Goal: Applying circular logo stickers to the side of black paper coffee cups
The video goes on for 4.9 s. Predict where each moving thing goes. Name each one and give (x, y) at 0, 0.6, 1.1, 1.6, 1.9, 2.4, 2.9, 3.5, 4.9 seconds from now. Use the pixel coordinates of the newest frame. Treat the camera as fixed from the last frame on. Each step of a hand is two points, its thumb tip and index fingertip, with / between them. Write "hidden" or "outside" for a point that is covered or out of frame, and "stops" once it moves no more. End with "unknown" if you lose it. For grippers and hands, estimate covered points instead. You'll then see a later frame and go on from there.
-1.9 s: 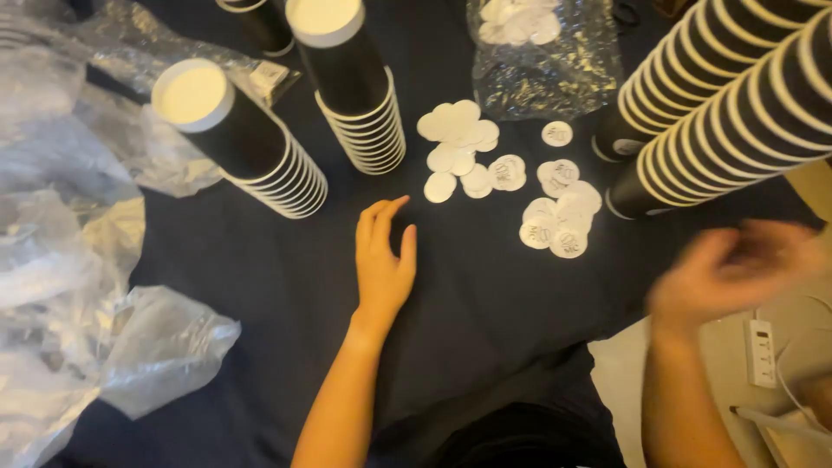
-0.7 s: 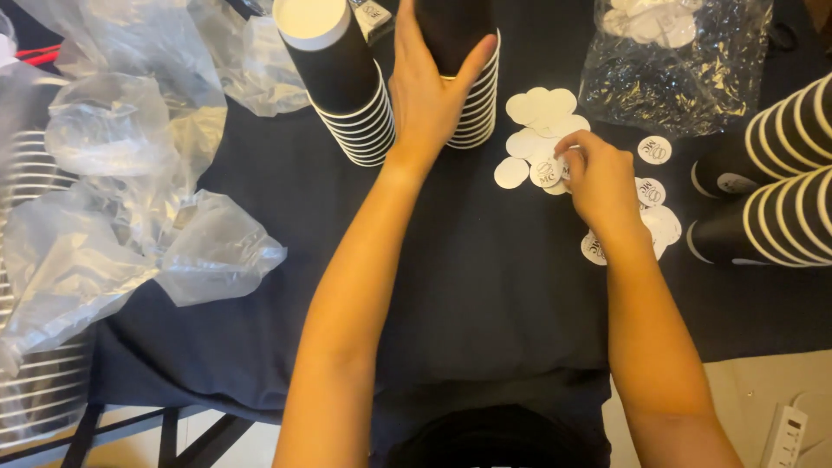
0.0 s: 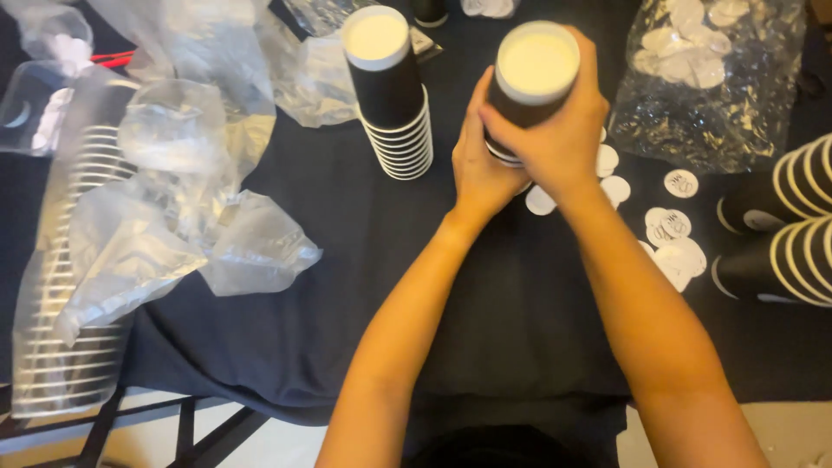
black paper cup: (530, 91) (616, 83) (476, 170) (479, 190) (464, 185) (471, 189) (491, 183) (482, 183) (482, 183)
round white logo sticker: (574, 198) (574, 198) (574, 198) (574, 198) (579, 195) (572, 173) (570, 166) (532, 189) (506, 207)
left hand: (542, 149)/(482, 74) (531, 109)/(465, 27) (507, 183)/(420, 138) (500, 225)/(461, 152) (501, 214)/(448, 158) (496, 235)/(452, 157) (504, 220)/(473, 162) (497, 215)/(485, 202) (516, 223)/(513, 214)
right hand: (486, 104)/(558, 31) (606, 122)/(732, 27) (494, 223)/(520, 168) (599, 202)/(606, 189) (565, 210)/(574, 183) (560, 192)/(575, 154) (566, 175)/(582, 148) (538, 193)/(551, 174) (515, 219)/(511, 211)

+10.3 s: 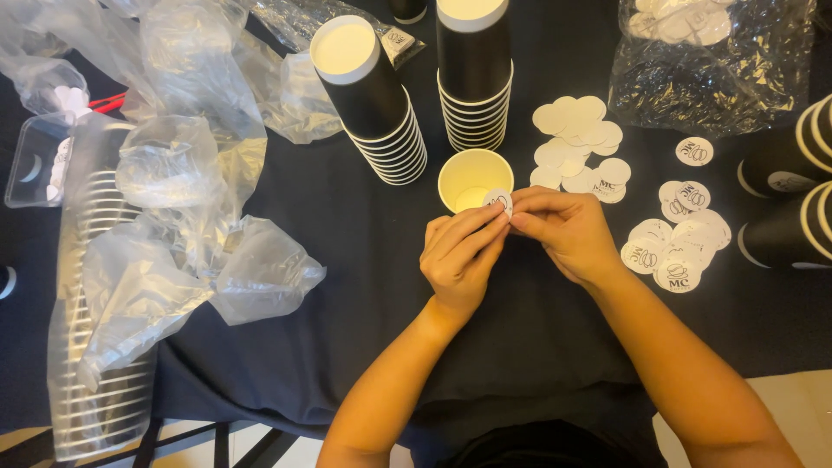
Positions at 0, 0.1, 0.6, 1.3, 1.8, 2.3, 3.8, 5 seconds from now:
round white logo sticker: (498, 203) (499, 203) (499, 203) (499, 204) (501, 204) (511, 210) (486, 220) (521, 190)
left hand: (507, 222)/(506, 217) (507, 222)/(506, 217) (507, 223)/(508, 220) (508, 223)/(507, 220) (510, 223)/(509, 217) (521, 229)/(512, 217) (478, 225)/(471, 230) (482, 190)/(432, 157)
right hand: (509, 218)/(508, 212) (510, 218)/(509, 213) (513, 217)/(510, 214) (512, 218)/(509, 215) (511, 219)/(510, 216) (514, 220)/(518, 217) (492, 242)/(495, 232) (511, 202)/(512, 187)

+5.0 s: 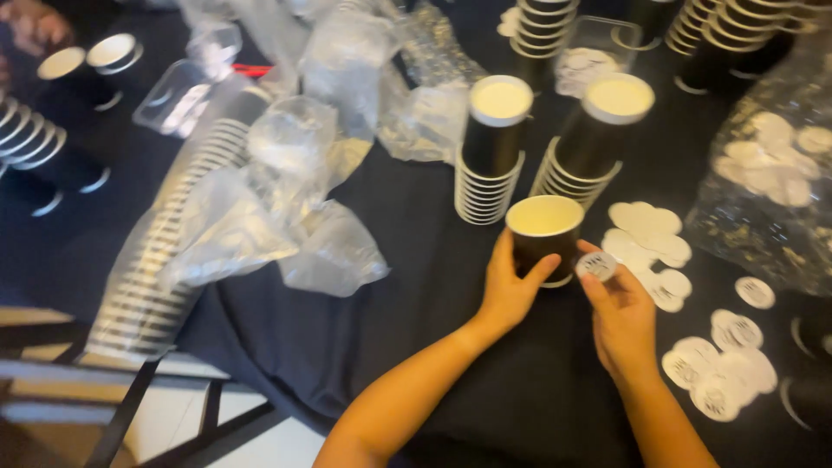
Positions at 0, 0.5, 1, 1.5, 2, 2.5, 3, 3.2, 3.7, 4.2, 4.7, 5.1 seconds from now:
black paper cup: (545, 239) (554, 255) (549, 255) (552, 262) (568, 282) (551, 276) (548, 264) (543, 261) (550, 280) (544, 274) (550, 263) (553, 268)
round white logo sticker: (595, 266) (594, 266) (598, 270) (621, 267) (609, 264) (598, 262) (619, 258) (619, 268) (609, 263) (594, 263) (590, 271) (563, 276)
left hand: (559, 255)/(519, 212) (559, 262)/(544, 235) (559, 268)/(543, 231) (561, 282)/(558, 241) (566, 311)/(576, 263) (553, 303)/(551, 260) (548, 267)/(550, 245) (532, 247)/(546, 242) (538, 286)/(553, 256) (529, 279)/(550, 247) (535, 244)/(552, 238) (542, 246)/(550, 233)
right hand: (583, 274)/(588, 262) (582, 281)/(587, 250) (594, 278)/(587, 253) (632, 265)/(615, 269) (605, 277)/(601, 264) (602, 266)/(606, 261) (636, 258)/(634, 258) (624, 268)/(632, 265) (608, 269)/(618, 251) (601, 266)/(600, 268) (614, 277)/(608, 281) (580, 281)/(580, 281)

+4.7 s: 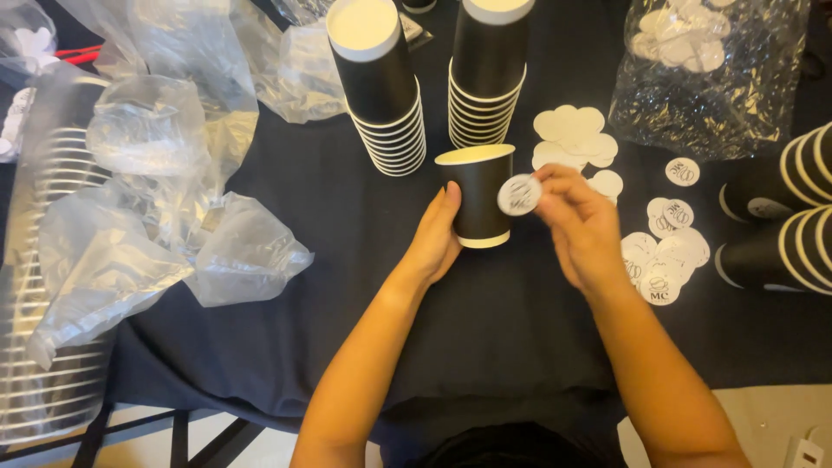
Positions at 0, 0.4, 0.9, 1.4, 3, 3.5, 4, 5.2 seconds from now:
black paper cup: (478, 196) (482, 202) (484, 200) (488, 202) (555, 194) (641, 168) (709, 142) (699, 140)
round white logo sticker: (519, 195) (494, 207) (493, 204) (500, 214) (534, 237) (626, 216) (694, 181) (672, 158)
small pile of round white stickers: (664, 252) (664, 252) (664, 252) (664, 252) (664, 252) (664, 252) (664, 252) (644, 273)
left hand: (459, 181)/(478, 167) (465, 181)/(475, 163) (465, 183)/(474, 163) (475, 193)/(472, 160) (536, 246)/(501, 180) (623, 223)/(588, 148) (667, 184)/(659, 119) (659, 171)/(662, 97)
right hand: (543, 195)/(539, 200) (512, 208)/(513, 207) (510, 204)/(514, 208) (503, 207)/(522, 215) (603, 270)/(650, 190) (826, 279)/outside unknown

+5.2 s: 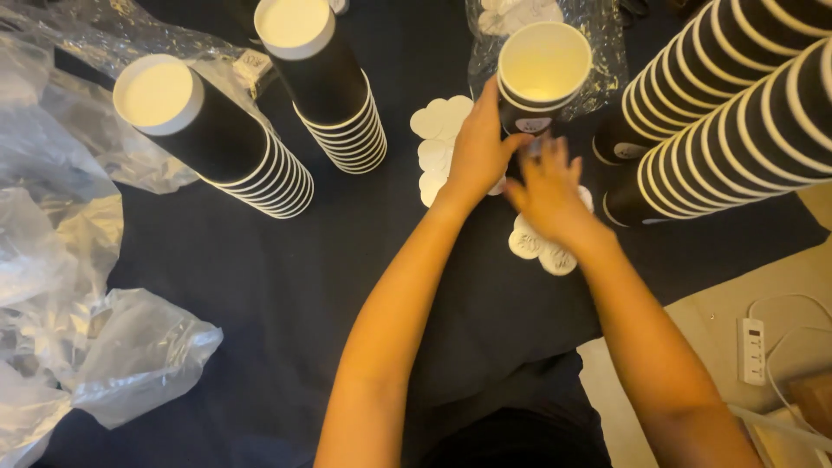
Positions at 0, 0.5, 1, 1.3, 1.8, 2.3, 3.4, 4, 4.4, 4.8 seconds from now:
black paper cup: (533, 110) (555, 134) (544, 130) stops
round white logo sticker: (533, 125) (546, 147) stops
black paper cup with logo: (543, 68) (568, 98) stops
black paper cup: (312, 60) (312, 60) (312, 60) (312, 60) (315, 65) (407, 43) (369, 188) (349, 187) stops
round white logo sticker: (495, 166) (495, 166) (495, 166) (495, 166) (495, 166) (495, 166) (487, 169) (363, 222) (354, 219) (358, 217)
small pile of round white stickers: (549, 234) (547, 238) (522, 243) (451, 275) stops
left hand: (530, 138)/(507, 70) (538, 164)/(533, 93) (479, 149)/(475, 117) (363, 120)/(287, 109) (372, 129)/(309, 100) (377, 129)/(280, 87) (399, 225)/(327, 168) (385, 227)/(371, 218) (377, 232)/(368, 227) (380, 232)/(371, 226)
right hand: (506, 183)/(521, 146) (491, 243)/(506, 191) (522, 218)/(523, 184) (433, 139)/(433, 105) (290, 106)/(322, 14) (405, 75)/outside (499, 169)/(494, 160) (394, 211)/(393, 193) (385, 228)/(386, 217) (386, 227)/(387, 215)

